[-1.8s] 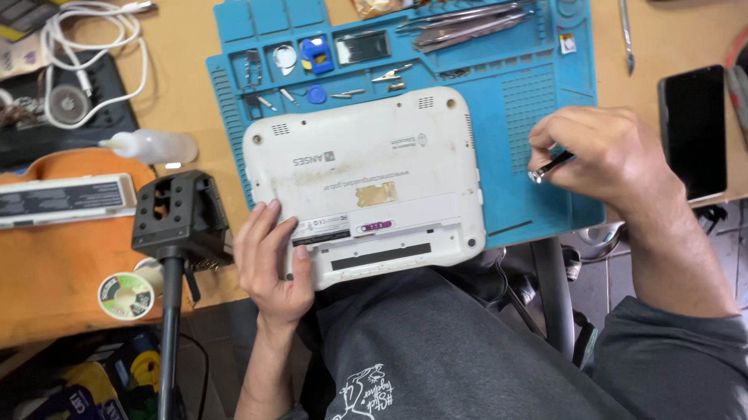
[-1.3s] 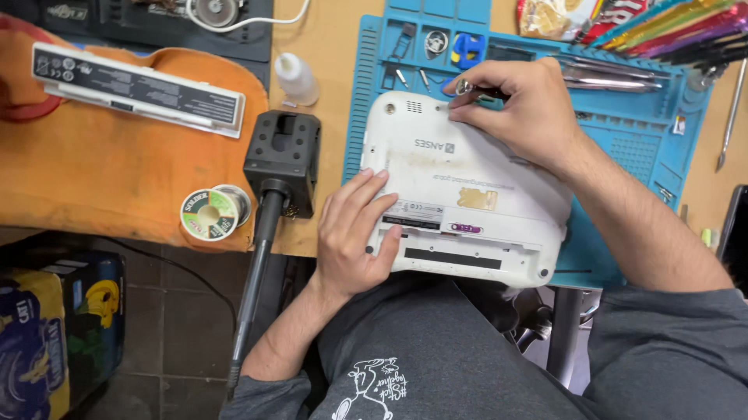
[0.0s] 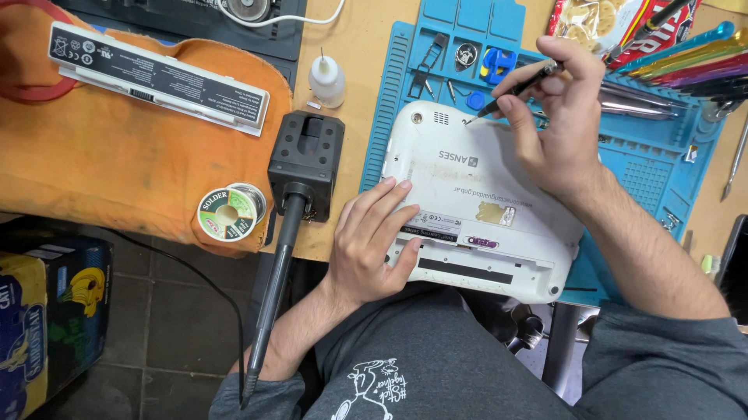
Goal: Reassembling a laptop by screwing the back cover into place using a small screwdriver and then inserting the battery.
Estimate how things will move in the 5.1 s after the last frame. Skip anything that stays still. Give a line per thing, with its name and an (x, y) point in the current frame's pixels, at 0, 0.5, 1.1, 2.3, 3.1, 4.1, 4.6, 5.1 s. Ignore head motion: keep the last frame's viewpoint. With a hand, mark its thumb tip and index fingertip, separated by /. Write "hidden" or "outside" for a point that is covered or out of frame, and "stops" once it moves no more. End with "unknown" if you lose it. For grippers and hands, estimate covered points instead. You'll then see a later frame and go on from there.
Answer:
small black precision screwdriver: (512, 92) (493, 109) hidden hidden hidden (608, 133) (680, 246) (641, 248)
right hand: (507, 95)/(544, 50) (484, 115)/(489, 97) (475, 116)/(507, 118) (470, 124)/(467, 95) (466, 124)/(483, 111) (605, 135)/(711, 55) (657, 235)/(666, 233) (637, 242)/(639, 246)

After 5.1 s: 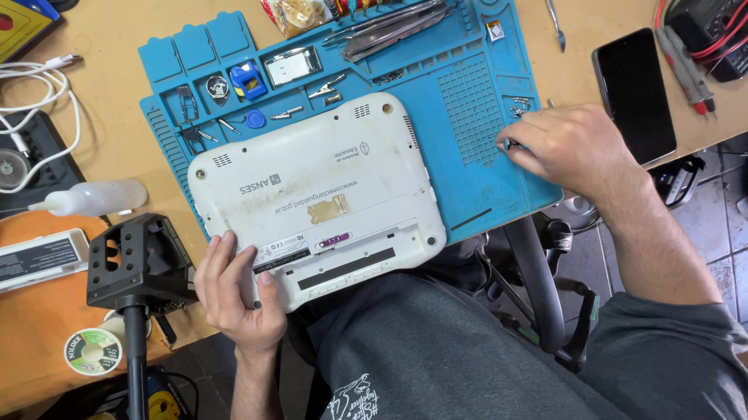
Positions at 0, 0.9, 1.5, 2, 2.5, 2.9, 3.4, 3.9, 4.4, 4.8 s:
small black precision screwdriver: (512, 144) (313, 125) (189, 122) (176, 117) (167, 142) (173, 149) (173, 182) (180, 180) (187, 178) (188, 174)
left hand: (262, 272)/(251, 249) (256, 274)/(243, 253) (251, 282)/(238, 260) (252, 284)/(238, 261) (251, 283)/(241, 259) (248, 286)/(239, 261) stops
right hand: (505, 140)/(510, 143) (296, 156)/(296, 160) (207, 171)/(192, 158) (156, 138)/(162, 148) (174, 146)/(132, 110) (184, 150)/(137, 131) (168, 181)/(172, 167) (187, 181)/(200, 157) (208, 149)/(149, 166) (194, 173)/(157, 154)

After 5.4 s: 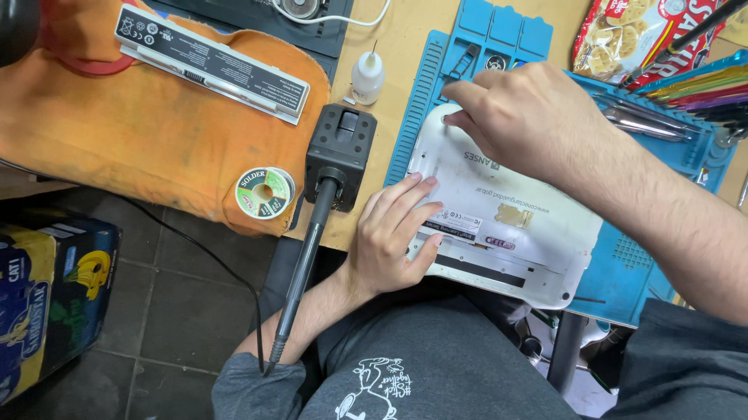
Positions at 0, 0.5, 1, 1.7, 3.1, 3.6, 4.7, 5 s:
small black precision screwdriver: (453, 116) (453, 118) (495, 115) (706, 294) (647, 247) (610, 327) (622, 218) (625, 202)
left hand: (440, 232)/(440, 208) (441, 232)/(440, 208) (448, 234)/(450, 209) (446, 228)/(436, 204) (495, 255)/(492, 243) (569, 259)/(572, 259) (547, 237)/(543, 239) (548, 235)/(544, 238)
right hand: (452, 122)/(467, 99) (454, 117)/(445, 100) (481, 119)/(463, 110) (671, 272)/(684, 269) (598, 225)/(609, 218) (599, 289)/(585, 279) (633, 191)/(613, 179) (619, 180)/(614, 182)

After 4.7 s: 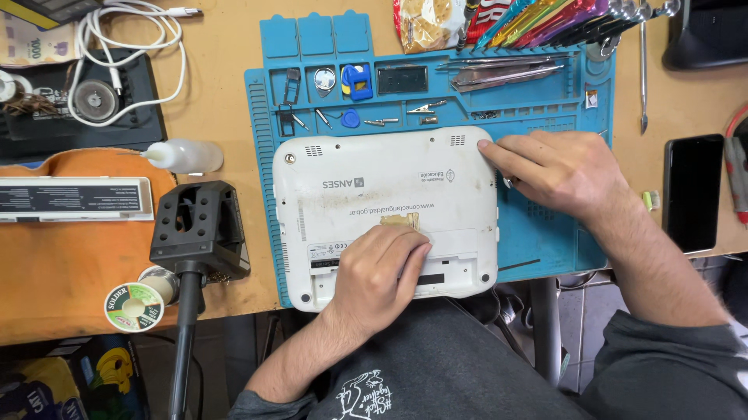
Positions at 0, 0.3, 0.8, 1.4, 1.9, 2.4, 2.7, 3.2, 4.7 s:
small black precision screwdriver: (510, 182) (506, 165) (520, 149) (536, 129) (562, 203) (572, 183) (652, 200) (663, 206) (558, 187)
metal tweezers: (629, 205) (629, 205) (629, 205) (629, 205) (629, 205) (629, 205) (629, 205) (656, 179) (552, 143)
left hand: (424, 242)/(423, 244) (423, 240)/(423, 243) (423, 245)/(420, 249) (423, 245)/(422, 247) (425, 242)/(426, 243) (429, 234)/(430, 236) (430, 232)/(432, 238) (433, 234)/(432, 239) (433, 228)/(434, 234)
right hand: (512, 151)/(486, 146) (494, 145)/(489, 148) (498, 143)/(502, 143) (504, 148)/(527, 138) (536, 207)/(529, 187) (545, 177)/(539, 172) (616, 212)/(630, 208) (646, 214)/(657, 198) (545, 151)/(578, 153)

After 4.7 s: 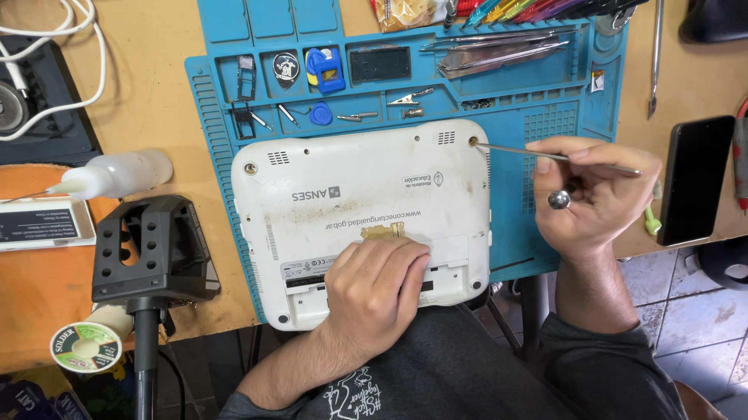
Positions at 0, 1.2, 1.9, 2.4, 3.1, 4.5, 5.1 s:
small black precision screwdriver: (562, 197) (607, 147) (528, 193) (488, 335) (515, 178) (556, 105) (543, 112)
metal tweezers: (561, 159) (589, 131) (514, 200) (521, 241) stops
left hand: (423, 248)/(424, 253) (424, 250)/(425, 252) (401, 260)/(410, 259) (446, 287)/(454, 285) (407, 282)/(414, 270) (417, 280)/(423, 269) (417, 278)/(423, 270)
right hand: (549, 155)/(586, 159) (576, 128)/(611, 125) (513, 210)/(524, 192) (457, 298)/(458, 299) (483, 136)/(484, 146) (522, 109)/(621, 55) (519, 120)/(625, 70)

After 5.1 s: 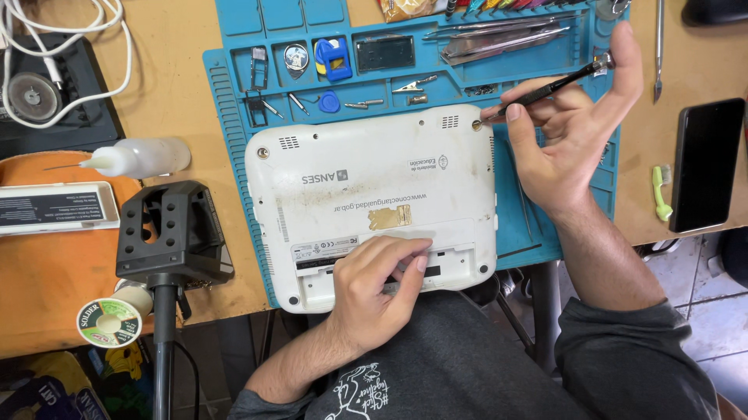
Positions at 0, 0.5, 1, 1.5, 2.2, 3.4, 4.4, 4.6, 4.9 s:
small black precision screwdriver: (543, 91) (526, 111) (507, 117) (512, 116) (494, 124) (486, 121) (481, 127) stops
right hand: (521, 102)/(623, 43) (506, 115)/(569, 82) (500, 121)/(532, 91) (485, 117)/(537, 93) (491, 128)/(507, 103) (499, 125)/(484, 76) (484, 131)/(493, 107) (492, 131)/(491, 106) (540, 132)/(477, 111)

